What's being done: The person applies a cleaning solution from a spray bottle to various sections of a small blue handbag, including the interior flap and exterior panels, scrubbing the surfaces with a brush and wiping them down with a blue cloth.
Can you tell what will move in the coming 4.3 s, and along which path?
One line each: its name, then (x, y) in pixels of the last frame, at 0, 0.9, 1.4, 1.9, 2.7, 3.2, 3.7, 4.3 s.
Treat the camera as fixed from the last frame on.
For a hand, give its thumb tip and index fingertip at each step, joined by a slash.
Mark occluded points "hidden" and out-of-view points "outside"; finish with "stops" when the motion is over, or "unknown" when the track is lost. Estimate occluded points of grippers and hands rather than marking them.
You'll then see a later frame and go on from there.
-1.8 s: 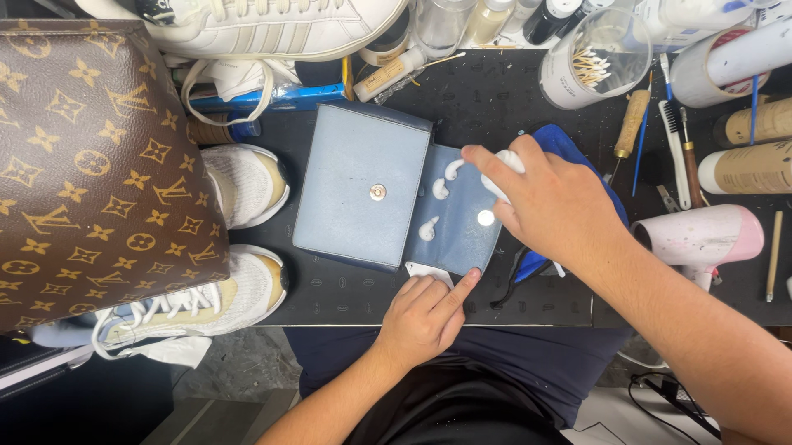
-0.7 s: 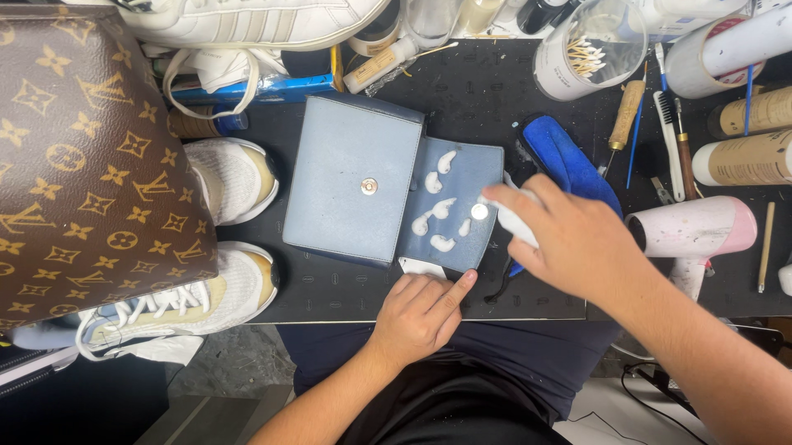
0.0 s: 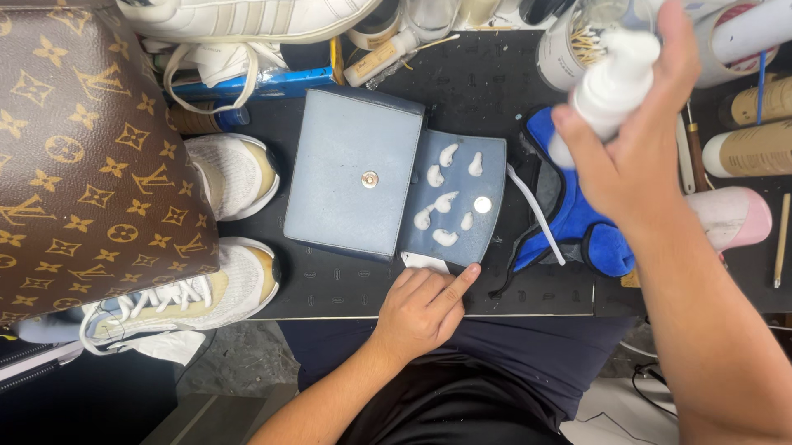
white foam pump bottle: (603, 99) (535, 65) stops
pale blue toothbrush: (537, 214) (537, 214) (559, 206) (493, 228) (506, 229) (503, 270) (506, 277) (511, 218)
left hand: (455, 295)/(477, 261) (463, 296)/(482, 256) (423, 303)/(470, 266) (461, 291)/(480, 251) (458, 294)/(478, 258) (449, 288)/(458, 261) (431, 245)/(455, 257) (410, 261)/(435, 275)
right hand: (568, 119)/(656, 41) (537, 148)/(584, 112) (558, 210)/(567, 191) (514, 231)/(518, 223) (531, 231)/(537, 221) (529, 275)/(532, 263) (535, 277)/(542, 266) (529, 221)/(536, 215)

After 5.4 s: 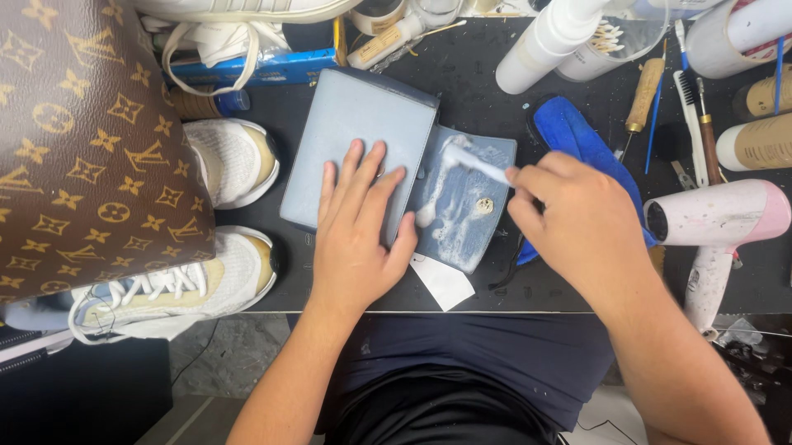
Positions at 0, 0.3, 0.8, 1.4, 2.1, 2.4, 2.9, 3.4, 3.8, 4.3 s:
pale blue toothbrush: (497, 173) (474, 191) (480, 202) (457, 182) (455, 197) (460, 188) (471, 216) (454, 203) (475, 180) (483, 148)
left hand: (405, 217)/(398, 172) (448, 312)/(450, 304) (472, 274)/(488, 266) (481, 273)/(488, 279) stops
right hand: (516, 193)/(511, 179) (495, 210)/(494, 200) (501, 218)/(500, 209) (482, 182)/(463, 181) (480, 193)/(465, 187) (485, 185)/(471, 178) (505, 209)/(478, 207) (484, 199)/(470, 196) (496, 187)/(489, 178) (499, 161)/(497, 152)

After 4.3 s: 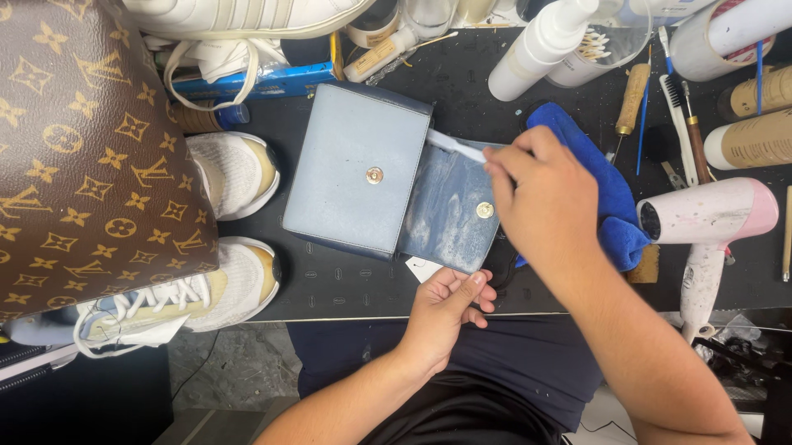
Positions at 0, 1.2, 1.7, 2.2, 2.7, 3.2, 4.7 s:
pale blue toothbrush: (474, 153) (522, 201) (541, 207) (488, 172) (475, 183) (488, 151) (479, 220)
right hand: (490, 166)/(488, 157) (546, 213)/(544, 199) (560, 217)/(557, 201) (505, 181)/(502, 171) (491, 188)/(487, 178) (503, 163)/(502, 151) (500, 225)/(501, 226)

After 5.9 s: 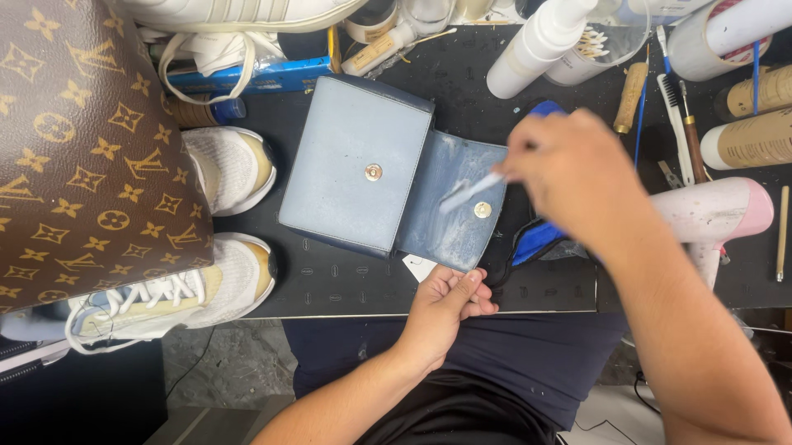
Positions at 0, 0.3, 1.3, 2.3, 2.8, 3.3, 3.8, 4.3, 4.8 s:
pale blue toothbrush: (483, 185) (463, 214) (474, 253) (482, 173) (469, 208) (509, 166) (540, 211) (542, 223) (537, 131)
left hand: (475, 273)/(481, 281) (475, 273)/(479, 282) (474, 271)/(483, 279) (475, 270)/(480, 278) (478, 273)/(485, 281) (474, 277)/(483, 285) (475, 277)/(484, 281) (469, 284)/(471, 278) (453, 321)/(452, 316)
right hand: (519, 170)/(502, 177) (497, 212)/(475, 212) (505, 252)/(487, 244) (506, 194)/(500, 187) (490, 225)/(486, 216) (519, 179)/(521, 171) (553, 224)/(555, 211) (556, 238)/(557, 225) (565, 157)/(551, 132)

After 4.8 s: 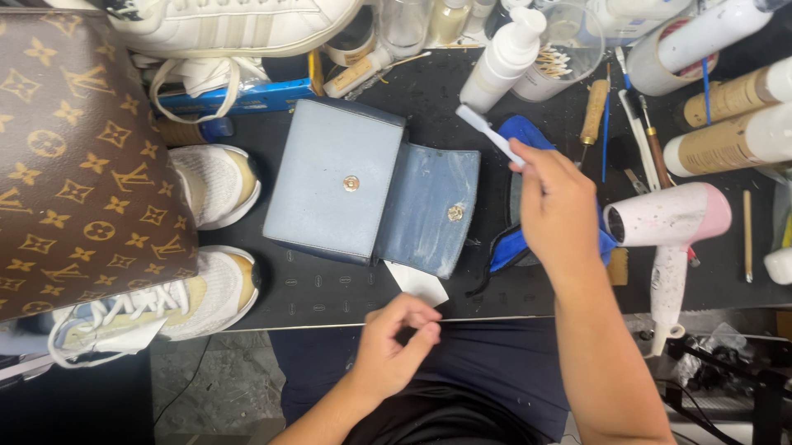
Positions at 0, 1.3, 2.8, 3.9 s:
small blue handbag: (365, 187) (347, 186) (362, 190) (361, 188)
pale blue toothbrush: (501, 142) (434, 129) stops
blue microfiber cloth: (520, 192) (443, 170) (443, 232) (520, 224)
left hand: (434, 324)/(433, 319) (368, 262)/(338, 226) (374, 264)/(338, 228) (455, 261)/(404, 186)
right hand: (528, 165)/(514, 143) (407, 193)/(407, 137) (445, 283)/(470, 277) (498, 229)/(498, 217)

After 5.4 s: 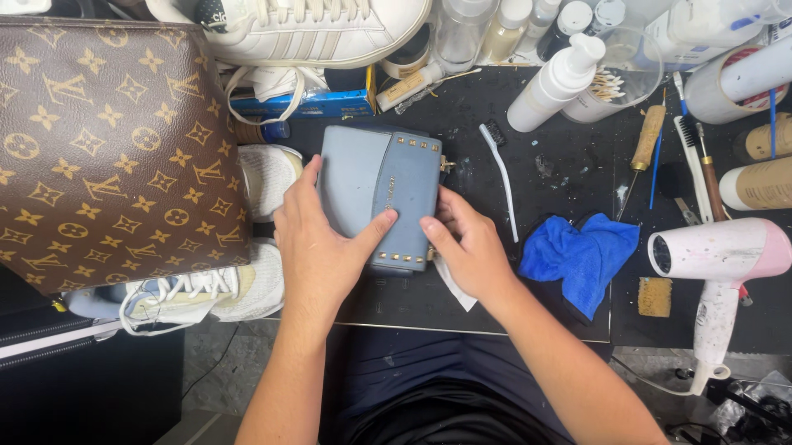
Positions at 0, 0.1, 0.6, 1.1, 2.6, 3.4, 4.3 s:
small blue handbag: (381, 198) (381, 203) (427, 229) (428, 219) (441, 221) (450, 219) (451, 215)
white foam pump bottle: (553, 85) (553, 85) (553, 85) (553, 85) (553, 85) (550, 85) (460, 225)
left hand: (391, 222)/(316, 164) (386, 228)/(314, 168) (442, 269)/(374, 172) (396, 276)/(367, 187) (383, 99)/(435, 139) (373, 112)/(434, 141) (381, 110)/(436, 140)
right hand: (428, 225)/(431, 191) (431, 217)/(426, 186) (490, 216)/(449, 183) (583, 238)/(553, 170) (522, 193)/(524, 173) (524, 98)/(589, 44) (475, 239)/(397, 228)

